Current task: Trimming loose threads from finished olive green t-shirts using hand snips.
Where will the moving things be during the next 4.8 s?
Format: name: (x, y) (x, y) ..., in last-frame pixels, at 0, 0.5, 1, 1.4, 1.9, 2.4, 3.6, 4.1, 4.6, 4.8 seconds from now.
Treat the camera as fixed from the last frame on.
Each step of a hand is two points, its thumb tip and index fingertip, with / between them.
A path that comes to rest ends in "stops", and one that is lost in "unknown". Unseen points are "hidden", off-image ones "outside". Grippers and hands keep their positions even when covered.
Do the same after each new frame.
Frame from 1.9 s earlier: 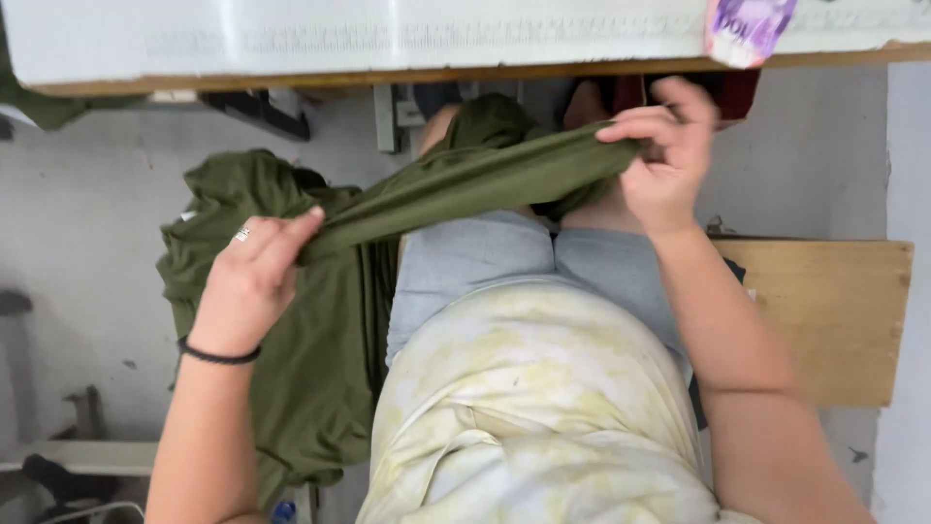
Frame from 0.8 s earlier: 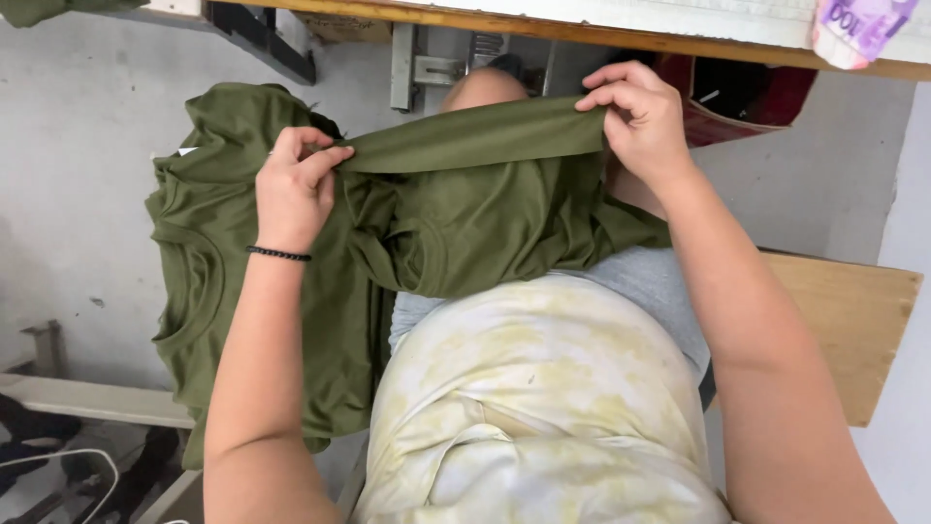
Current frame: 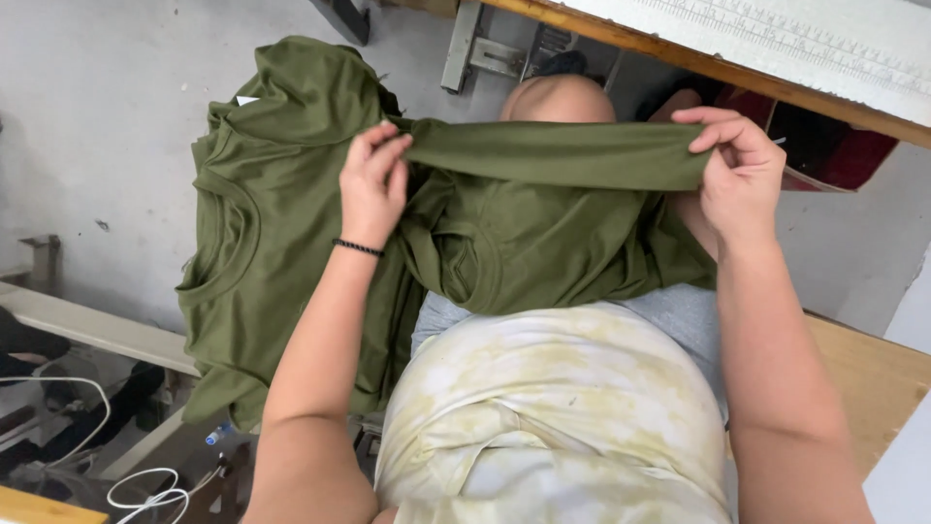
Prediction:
olive green t-shirt: (545, 218) (532, 220) (531, 230) (540, 217) (522, 193) (570, 214) (566, 225) (555, 218) (557, 205) (555, 204)
left hand: (400, 164)/(412, 145) (359, 143)/(367, 133) (468, 182)/(484, 157) (494, 165)/(470, 108) (438, 163)/(442, 167) (512, 189)/(516, 166) (565, 208)/(563, 120) (519, 222)/(535, 188) (502, 235)/(525, 186) (498, 236)/(521, 186)
right hand: (692, 132)/(695, 155) (647, 148)/(627, 135) (611, 174)/(605, 152) (554, 90)/(506, 75) (529, 241)/(533, 200) (601, 259)/(603, 244) (573, 205)/(584, 202) (568, 224)/(560, 200) (552, 251)/(551, 212) (551, 251)/(550, 211)

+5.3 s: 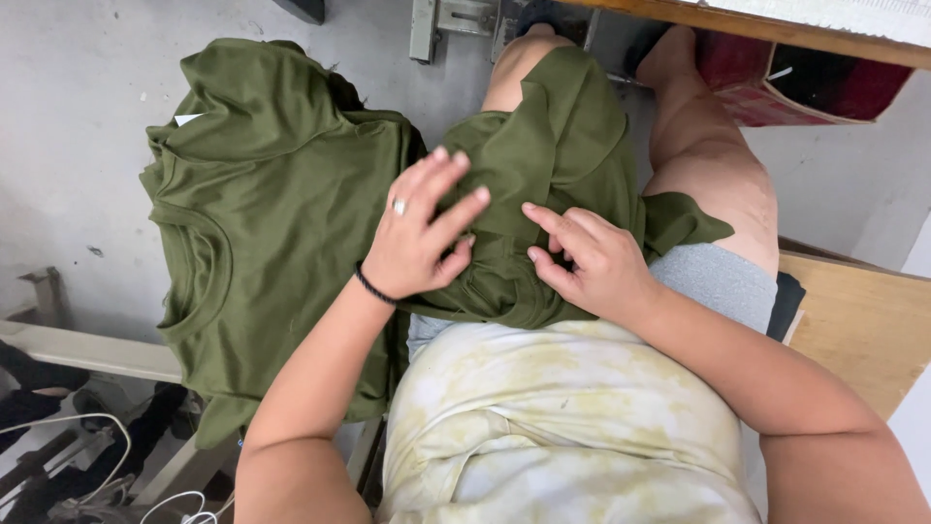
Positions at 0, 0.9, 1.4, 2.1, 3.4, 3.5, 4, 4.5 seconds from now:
olive green t-shirt: (534, 196) (515, 193) (508, 218) (492, 199) (548, 245) (540, 248) (519, 287) (521, 291)
black thread snips: hidden hidden hidden hidden hidden outside (605, 248) (658, 336)
left hand: (480, 241)/(492, 184) (472, 271)/(501, 249) (453, 224)/(474, 210) (334, 124)/(342, 141) (502, 196)/(510, 192) (499, 207)/(505, 203) (453, 288)/(467, 283) (430, 289)/(441, 283)
right hand: (537, 247)/(527, 206) (539, 247)/(533, 219) (531, 212)/(499, 203) (547, 66)/(559, 64) unknown

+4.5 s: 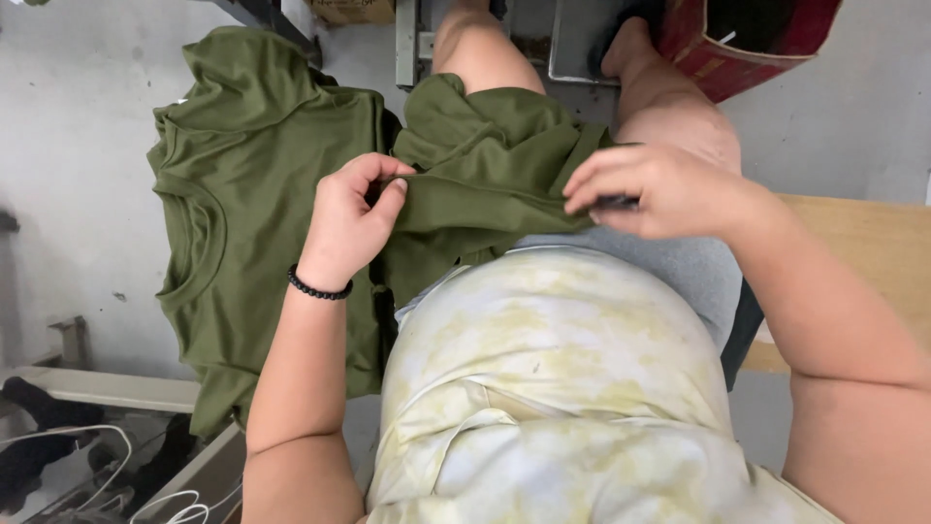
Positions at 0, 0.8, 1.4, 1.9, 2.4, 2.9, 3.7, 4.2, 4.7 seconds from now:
olive green t-shirt: (480, 175) (484, 236) (482, 211) (489, 214) (493, 221) (497, 224) (494, 226) (492, 226) (486, 228)
black thread snips: (614, 201) (662, 236) (541, 333) (542, 334) (550, 337) (538, 329) (613, 283) (609, 273) (624, 279)
left hand: (398, 185)/(407, 178) (455, 288)/(463, 286) (484, 301)/(486, 286) (491, 307)/(494, 293) (499, 322)/(500, 311) (500, 328)/(502, 320) (493, 323)/(497, 317) (446, 299)/(461, 273) (523, 305)/(523, 297)
right hand: (589, 206)/(573, 206) (607, 256)/(623, 271) (524, 327)/(507, 316) (527, 328)/(511, 310) (530, 335)/(511, 323) (530, 325)/(522, 342) (571, 286)/(552, 274) (566, 290)/(569, 282) (564, 310)/(575, 254)

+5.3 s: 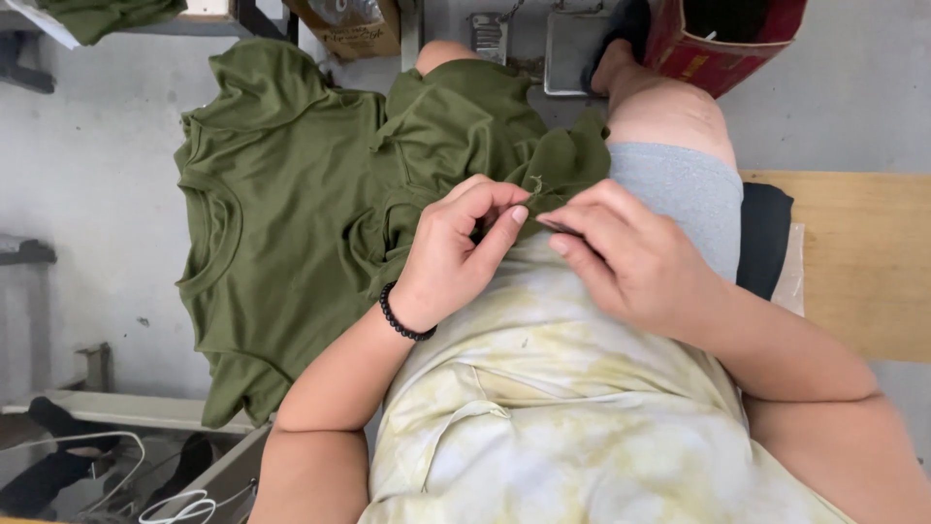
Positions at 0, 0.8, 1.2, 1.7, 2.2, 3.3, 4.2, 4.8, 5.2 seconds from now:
olive green t-shirt: (465, 153) (473, 152) (475, 152) (469, 158) (469, 155) (463, 173) (477, 162) stops
black thread snips: (570, 233) (565, 225) (583, 215) (583, 227) (573, 217) (671, 95) (733, 87) (591, 225) (551, 234)
left hand: (520, 212)/(528, 207) (516, 210)/(529, 213) (526, 211)/(536, 219) (539, 209)/(544, 218) (535, 215)/(536, 217) (515, 267)/(510, 252) (489, 252)/(501, 238) (510, 233)/(519, 225) (513, 234)/(520, 221)
right hand: (565, 226)/(554, 210) (556, 224)/(545, 211) (551, 214)/(552, 226) (591, 141)/(576, 175) (570, 201)/(554, 191) (635, 145)/(628, 148) (700, 70)/(681, 86) (566, 228)/(556, 194) (562, 244)/(541, 218)

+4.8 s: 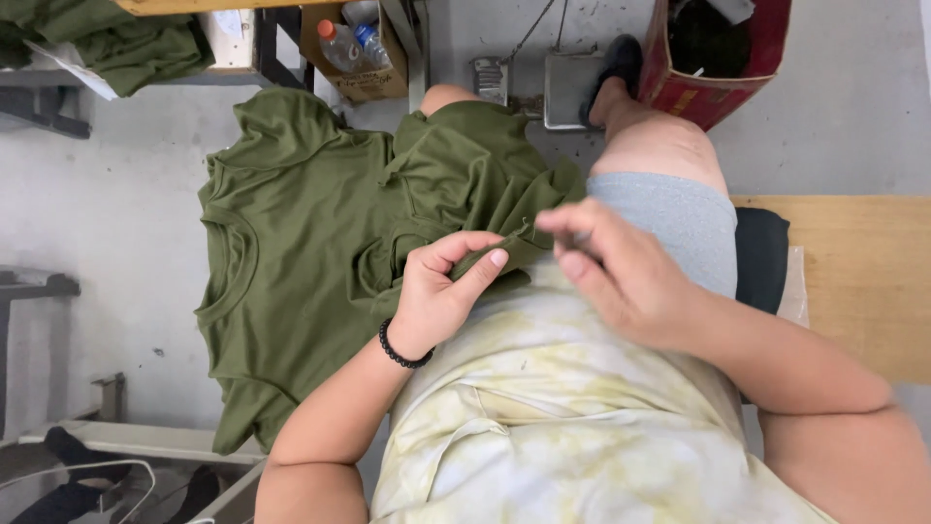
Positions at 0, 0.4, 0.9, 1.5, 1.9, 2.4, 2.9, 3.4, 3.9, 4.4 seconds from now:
black thread snips: (576, 245) (540, 254) (542, 256) (559, 272) (567, 256) (650, 212) (593, 247) (613, 195) (627, 113) (665, 117)
left hand: (503, 254)/(511, 246) (505, 255)/(512, 243) (507, 257)/(513, 244) (515, 272)/(523, 264) (518, 272)/(521, 267) (525, 268)/(524, 266) (526, 272)/(531, 264) (528, 270)/(546, 252) (531, 251)/(538, 209) (538, 264)/(536, 219)
right hand: (553, 248)/(543, 217) (550, 263)/(530, 239) (552, 262)/(533, 246) (533, 269)/(534, 288) (535, 258)/(535, 286) (626, 193)/(613, 186) (571, 232)/(561, 242) (578, 216)/(575, 215) (588, 147)/(582, 138) (624, 157)/(625, 156)

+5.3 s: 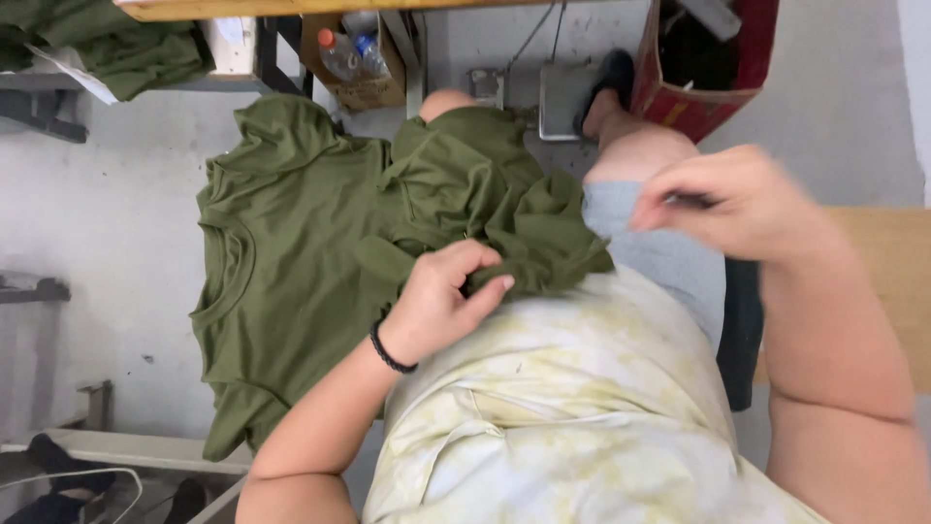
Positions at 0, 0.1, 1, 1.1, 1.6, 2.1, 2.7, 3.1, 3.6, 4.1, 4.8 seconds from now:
olive green t-shirt: (480, 207) (481, 201) (477, 210) (473, 209) (471, 199) (472, 197) (479, 193) (479, 192) (480, 194) (482, 194) (478, 184)
black thread snips: (689, 199) (876, 121) (627, 206) (661, 182) (593, 193) (580, 195) (533, 258) (539, 259) (531, 259) (552, 251) (586, 237)
left hand: (506, 275)/(498, 266) (509, 275)/(502, 268) (478, 281)/(474, 280) (482, 270)/(464, 263) (496, 261)/(495, 251) (498, 257)/(501, 253) (493, 253)/(498, 244) (497, 253)/(500, 244) (503, 260)/(504, 251) (506, 261)/(507, 254) (488, 273)/(512, 219)
right hand: (609, 233)/(615, 226) (596, 233)/(607, 225) (570, 242)/(613, 236) (600, 223)/(655, 206) (539, 227)/(585, 214) (514, 238)/(555, 223) (522, 258)/(508, 240) (523, 254)/(511, 241) (532, 274)/(522, 259) (530, 260)/(525, 259) (548, 271)/(552, 258)

